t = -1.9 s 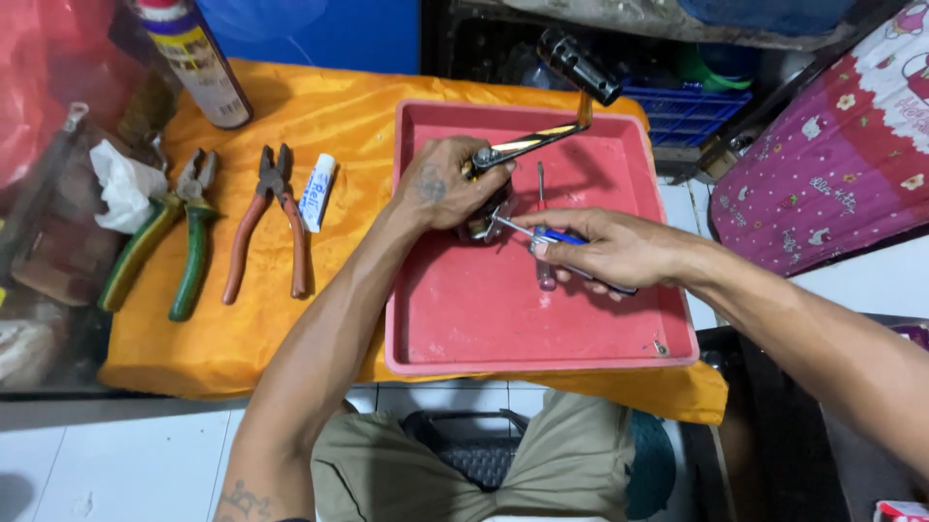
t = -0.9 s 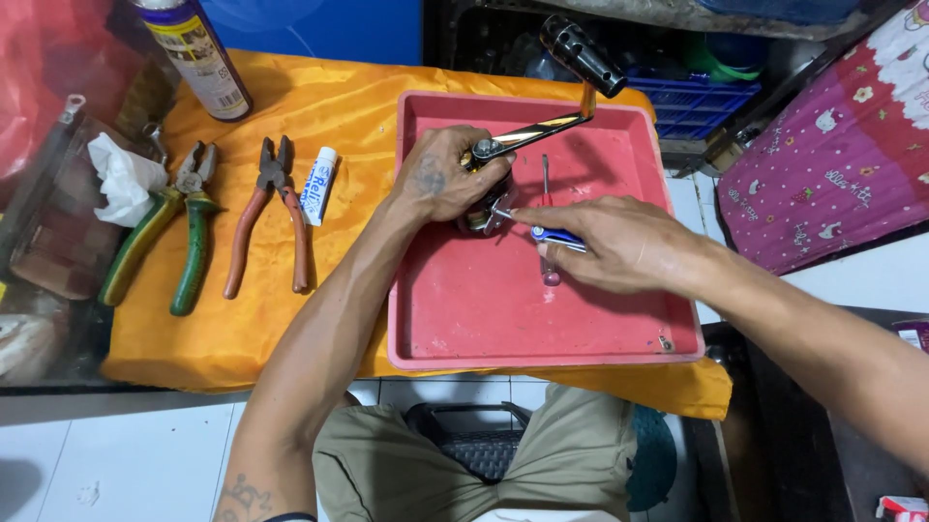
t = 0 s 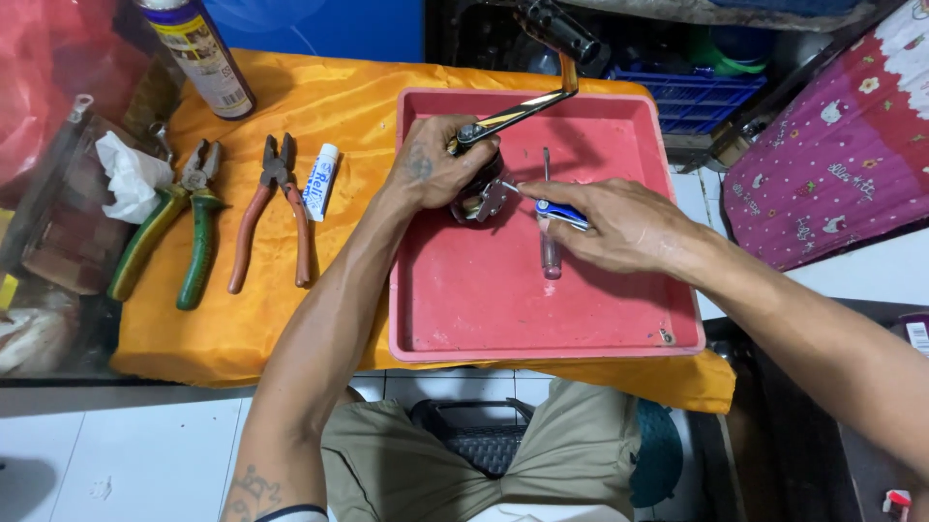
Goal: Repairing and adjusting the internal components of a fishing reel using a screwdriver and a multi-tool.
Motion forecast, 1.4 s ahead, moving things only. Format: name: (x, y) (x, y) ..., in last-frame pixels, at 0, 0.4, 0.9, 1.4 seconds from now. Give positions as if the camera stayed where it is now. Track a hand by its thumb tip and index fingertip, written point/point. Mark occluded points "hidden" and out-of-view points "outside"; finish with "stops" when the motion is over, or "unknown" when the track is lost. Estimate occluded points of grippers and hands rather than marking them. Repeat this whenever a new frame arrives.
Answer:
blue and silver folding multi-tool: (563, 215) (562, 217) (590, 203) (578, 196)
right hand: (546, 234)/(520, 197) (545, 227)/(518, 193) (600, 195)/(563, 152) (588, 200)/(561, 154)

